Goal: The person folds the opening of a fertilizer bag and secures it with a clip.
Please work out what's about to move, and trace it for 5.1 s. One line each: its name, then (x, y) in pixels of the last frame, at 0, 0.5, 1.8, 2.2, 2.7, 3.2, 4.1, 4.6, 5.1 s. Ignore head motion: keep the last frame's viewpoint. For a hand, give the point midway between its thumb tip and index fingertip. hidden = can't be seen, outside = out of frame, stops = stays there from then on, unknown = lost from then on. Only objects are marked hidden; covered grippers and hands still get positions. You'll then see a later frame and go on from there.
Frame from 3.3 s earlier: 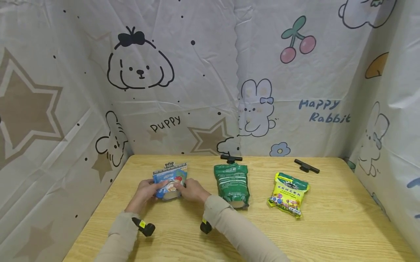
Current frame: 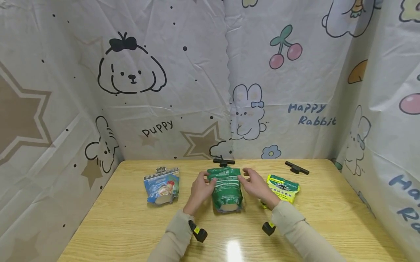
green fertilizer bag: (226, 190) (226, 190) (224, 188) (222, 185) (219, 179) (216, 174) (212, 172) (213, 175) (213, 178)
left hand: (208, 174) (206, 173) (202, 168) (201, 166) (199, 162) (197, 160) (195, 160) (196, 162) (197, 164)
right hand: (235, 170) (234, 170) (231, 170) (230, 165) (227, 161) (225, 158) (221, 157) stops

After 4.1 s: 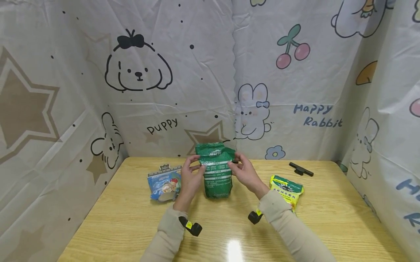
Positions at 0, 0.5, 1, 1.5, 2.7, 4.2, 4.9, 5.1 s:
green fertilizer bag: (217, 171) (217, 174) (217, 177) (217, 179) (219, 181) (218, 183) stops
left hand: (199, 159) (200, 160) (201, 163) (202, 165) (199, 167) (205, 168) (212, 169) (213, 169)
right hand: (225, 156) (225, 159) (224, 158) (225, 161) (228, 165) (218, 168) stops

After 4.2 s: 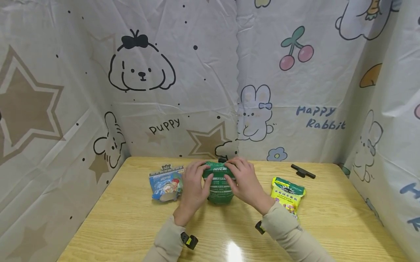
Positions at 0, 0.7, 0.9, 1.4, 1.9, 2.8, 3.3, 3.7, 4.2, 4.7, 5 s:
left hand: (207, 169) (214, 170) (215, 170) (216, 170) (216, 170) (213, 172) (206, 173) stops

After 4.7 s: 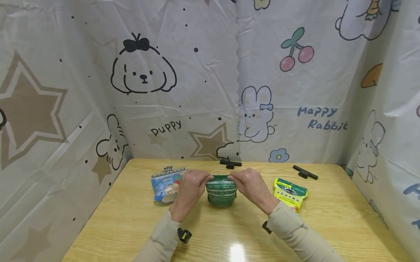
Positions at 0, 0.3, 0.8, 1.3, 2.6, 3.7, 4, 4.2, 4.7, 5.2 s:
left hand: (209, 175) (208, 176) (203, 176) (199, 174) (226, 173) (227, 176) (226, 176) (223, 176) (215, 175) (210, 176)
right hand: (224, 176) (224, 177) (225, 176) (228, 175) (233, 177) (234, 179) stops

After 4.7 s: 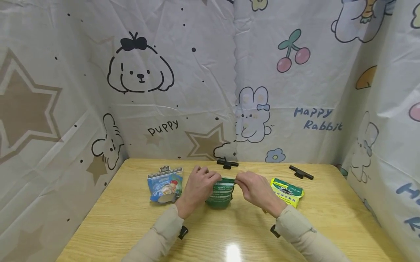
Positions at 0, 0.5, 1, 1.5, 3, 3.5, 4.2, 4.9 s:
left hand: (212, 175) (207, 176) (200, 176) (194, 176) (203, 176) stops
right hand: (231, 181) (231, 182) (231, 182) (230, 182) (231, 167) (224, 169) (220, 171) (229, 167)

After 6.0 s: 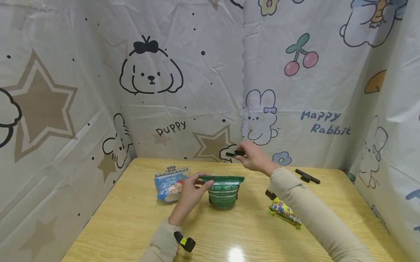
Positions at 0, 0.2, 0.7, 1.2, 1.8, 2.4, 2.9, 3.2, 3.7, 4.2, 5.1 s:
black bag clip: (236, 155) (231, 157) (224, 164) (222, 173) (220, 178) (220, 172) (219, 166) (218, 168) (220, 173) (221, 176) (223, 176)
right hand: (231, 155) (229, 156) (222, 162) (218, 169) (217, 174) (216, 169) (215, 163) (215, 165) (216, 169) (218, 172) (222, 164)

